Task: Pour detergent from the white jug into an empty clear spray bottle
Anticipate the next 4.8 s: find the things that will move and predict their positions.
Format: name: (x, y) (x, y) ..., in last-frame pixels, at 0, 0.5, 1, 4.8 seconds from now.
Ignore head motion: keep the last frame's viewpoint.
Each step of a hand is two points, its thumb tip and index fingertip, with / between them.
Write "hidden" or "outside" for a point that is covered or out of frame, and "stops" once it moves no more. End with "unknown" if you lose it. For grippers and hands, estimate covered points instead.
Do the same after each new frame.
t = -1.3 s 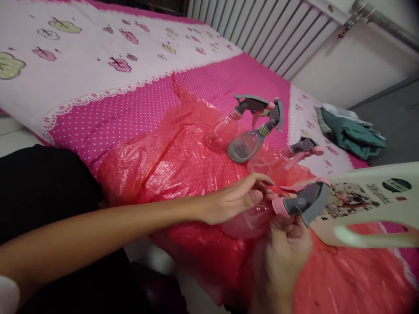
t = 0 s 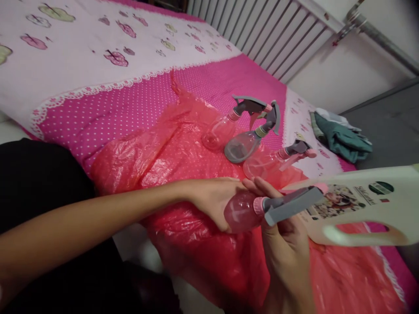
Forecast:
spray bottle of cloudy pink liquid: (245, 210) (247, 212) (248, 212) (239, 101)
left hand: (234, 235)/(263, 214) (246, 237)/(249, 209) (247, 245)/(264, 210) (195, 83)/(190, 77)
right hand: (259, 207)/(258, 180) (260, 205)/(257, 195) (265, 211)/(259, 194) unknown

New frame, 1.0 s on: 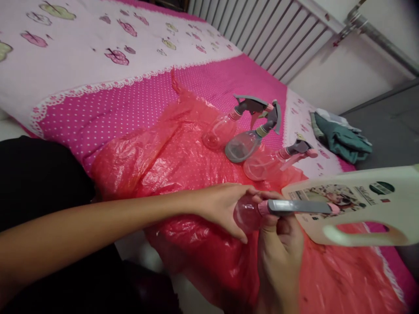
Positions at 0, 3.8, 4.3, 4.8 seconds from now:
spray bottle of cloudy pink liquid: (249, 212) (236, 101) stops
empty clear spray bottle: (220, 133) (220, 133) (220, 128) (241, 164)
gray and pink spray head with tube: (251, 105) (251, 105) (254, 95) (373, 114)
left hand: (249, 245)/(265, 210) (196, 82)/(191, 77) (228, 108)/(224, 98) (256, 134)/(236, 123)

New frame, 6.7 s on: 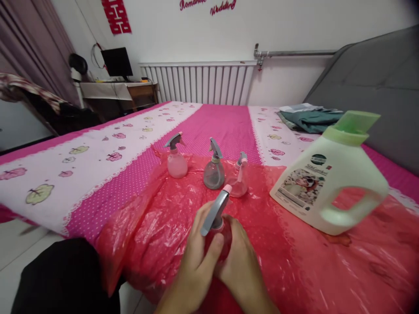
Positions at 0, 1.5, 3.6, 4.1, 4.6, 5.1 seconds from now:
empty clear spray bottle: (222, 239) (215, 236) (195, 208) (203, 209) (203, 209) (277, 219)
gray and pink spray head with tube: (216, 214) (140, 196) hidden (173, 202) hidden hidden
white detergent jug: (329, 181) (329, 181) (329, 181) (317, 175) (330, 198) (355, 245)
translucent green jug cap: (354, 126) (354, 126) (354, 126) (339, 116) (327, 146) (309, 191)
left hand: (218, 230)/(218, 211) (159, 198)/(155, 188) (204, 219)/(192, 194) (204, 216)/(197, 193) (196, 217)/(194, 190) (286, 237)/(327, 174)
right hand: (207, 239)/(220, 218) (201, 239)/(220, 216) (340, 186)/(341, 185) (341, 184)/(343, 186) unknown

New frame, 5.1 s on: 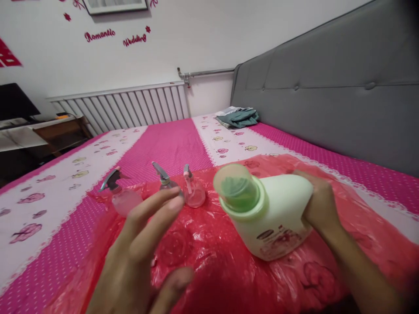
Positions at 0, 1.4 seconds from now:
white detergent jug: (273, 214) (258, 207)
translucent green jug cap: (236, 187) (208, 202)
left hand: (197, 251)/(196, 192) (214, 186)/(202, 193)

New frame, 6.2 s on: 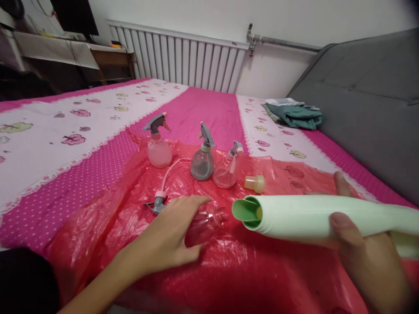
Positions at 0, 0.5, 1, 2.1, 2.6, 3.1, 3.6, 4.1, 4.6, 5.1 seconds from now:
white detergent jug: (325, 220) (323, 221) (321, 220) (306, 217) (308, 217) (314, 217) stops
left hand: (200, 241)/(214, 203) (212, 240)/(214, 206) (201, 237)/(215, 209) (212, 231)/(216, 211) (205, 216)/(217, 202) (196, 207)/(204, 210) (204, 210)/(207, 207) stops
right hand: (325, 210)/(338, 178) (314, 214)/(326, 177) (301, 218)/(310, 182) (290, 214)/(321, 180) (291, 212)/(323, 181) (298, 212)/(332, 182) (294, 211)/(329, 183) (290, 209)/(322, 180) (290, 210)/(320, 181) (303, 209)/(287, 199)

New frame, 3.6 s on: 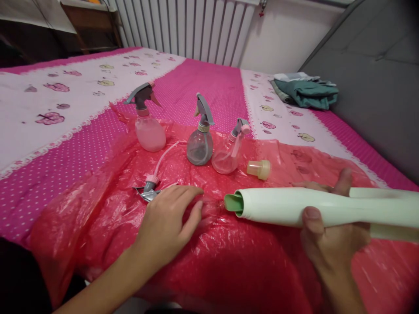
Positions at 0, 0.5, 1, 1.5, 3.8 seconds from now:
empty clear spray bottle: (203, 212) (204, 211) (204, 211) (204, 210) (217, 210)
white detergent jug: (326, 208) (325, 207) (325, 207) (325, 206) (350, 212)
left hand: (198, 200)/(202, 196) (198, 200)/(203, 196) (198, 200)/(203, 196) (199, 200)/(203, 196) (220, 228)/(211, 191)
right hand: (305, 202)/(349, 169) (300, 200)/(341, 165) (300, 201)/(338, 166) (315, 200)/(292, 186) (350, 233)/(361, 186)

